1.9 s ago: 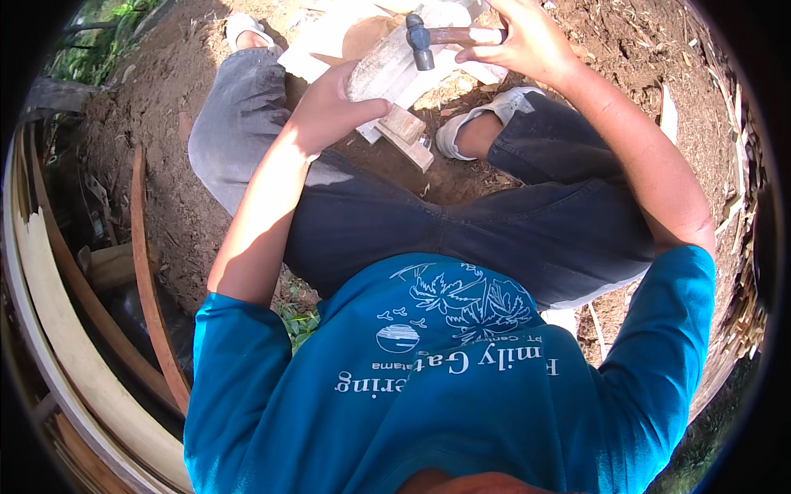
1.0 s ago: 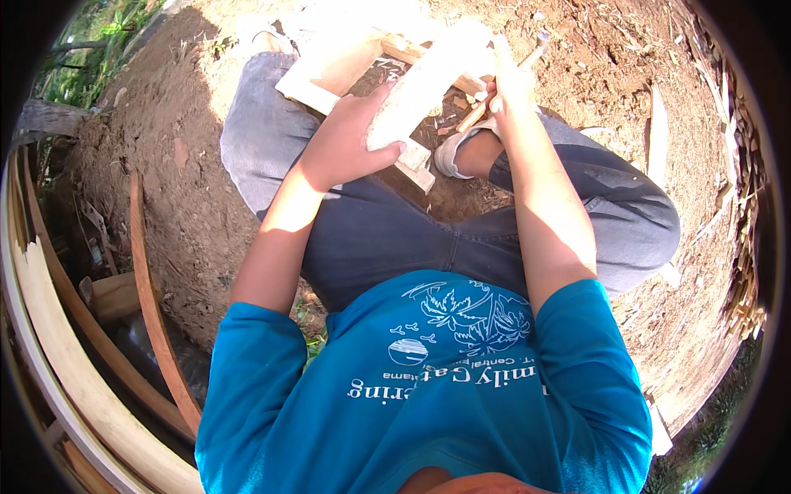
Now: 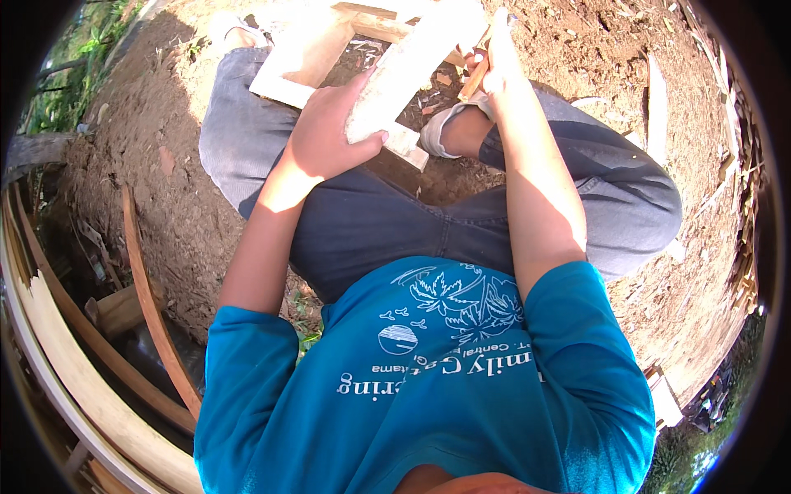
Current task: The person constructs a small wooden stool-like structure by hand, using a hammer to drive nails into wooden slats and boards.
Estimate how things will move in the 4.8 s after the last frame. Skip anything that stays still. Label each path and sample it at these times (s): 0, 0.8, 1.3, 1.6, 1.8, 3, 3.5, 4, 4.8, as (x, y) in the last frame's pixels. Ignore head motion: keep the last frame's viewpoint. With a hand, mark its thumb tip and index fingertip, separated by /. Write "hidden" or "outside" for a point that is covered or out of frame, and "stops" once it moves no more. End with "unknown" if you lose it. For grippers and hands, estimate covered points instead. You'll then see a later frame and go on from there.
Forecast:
hammer with wooden handle: (482, 69) (476, 70) (435, 75) (535, 36) (676, 200) (644, 231) (654, 279) (596, 237) (558, 209)
short pale wooden board: (414, 68) (392, 84) (373, 72) (458, 27) (678, 134) (634, 174) stops
left hand: (375, 133)/(374, 71) (348, 87)/(367, 70) (383, 116)/(374, 74) (453, 113)/(437, 47) (427, 91)/(411, 40) (355, 127)/(357, 90) (367, 111)/(363, 80) (360, 126)/(359, 94) (357, 125)/(357, 91)
right hand: (481, 15)/(461, 25) (492, 20)/(472, 26) (437, 29)/(433, 37) (509, 7)/(528, 20) (739, 194)/(727, 177) (644, 209)/(652, 231) (668, 265)/(665, 265) (584, 232)/(589, 241) (544, 217)/(558, 200)

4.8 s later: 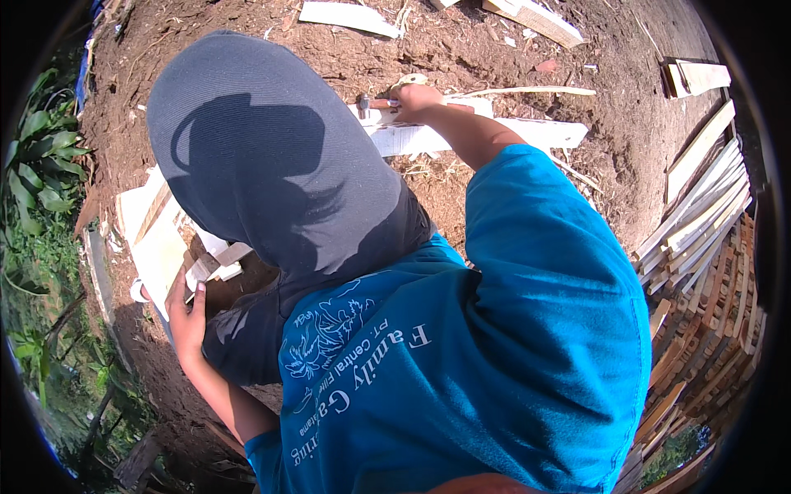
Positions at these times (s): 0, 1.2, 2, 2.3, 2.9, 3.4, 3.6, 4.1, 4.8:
hammer with wooden handle: (393, 104) (398, 82) (465, 63) (463, 61) (433, 54) (414, 117) (412, 118) (420, 121) (444, 71)
long narrow wooden slat: (433, 111) (421, 102) (426, 72) (388, 44) (396, 60) (439, 115) stops
long wide whitish plank: (470, 136) (470, 136) (470, 136) (470, 136) (470, 136) (470, 136) (478, 146) (477, 148) (450, 126)
left hand: (200, 283)/(184, 267) (199, 281)/(184, 265) (205, 281)/(185, 265) (182, 276)/(169, 263) (208, 263)/(200, 258) (208, 263)/(198, 257) (207, 264)/(198, 257) (207, 264)/(198, 257) (211, 263)/(189, 253)
right hand: (390, 124)/(386, 98) (394, 95)/(408, 90) (459, 72)/(474, 70) (457, 69)/(464, 73) (434, 63)/(447, 61) (406, 137)/(422, 115) (406, 143)/(423, 124) (412, 141)/(431, 128) (432, 97)/(457, 81)

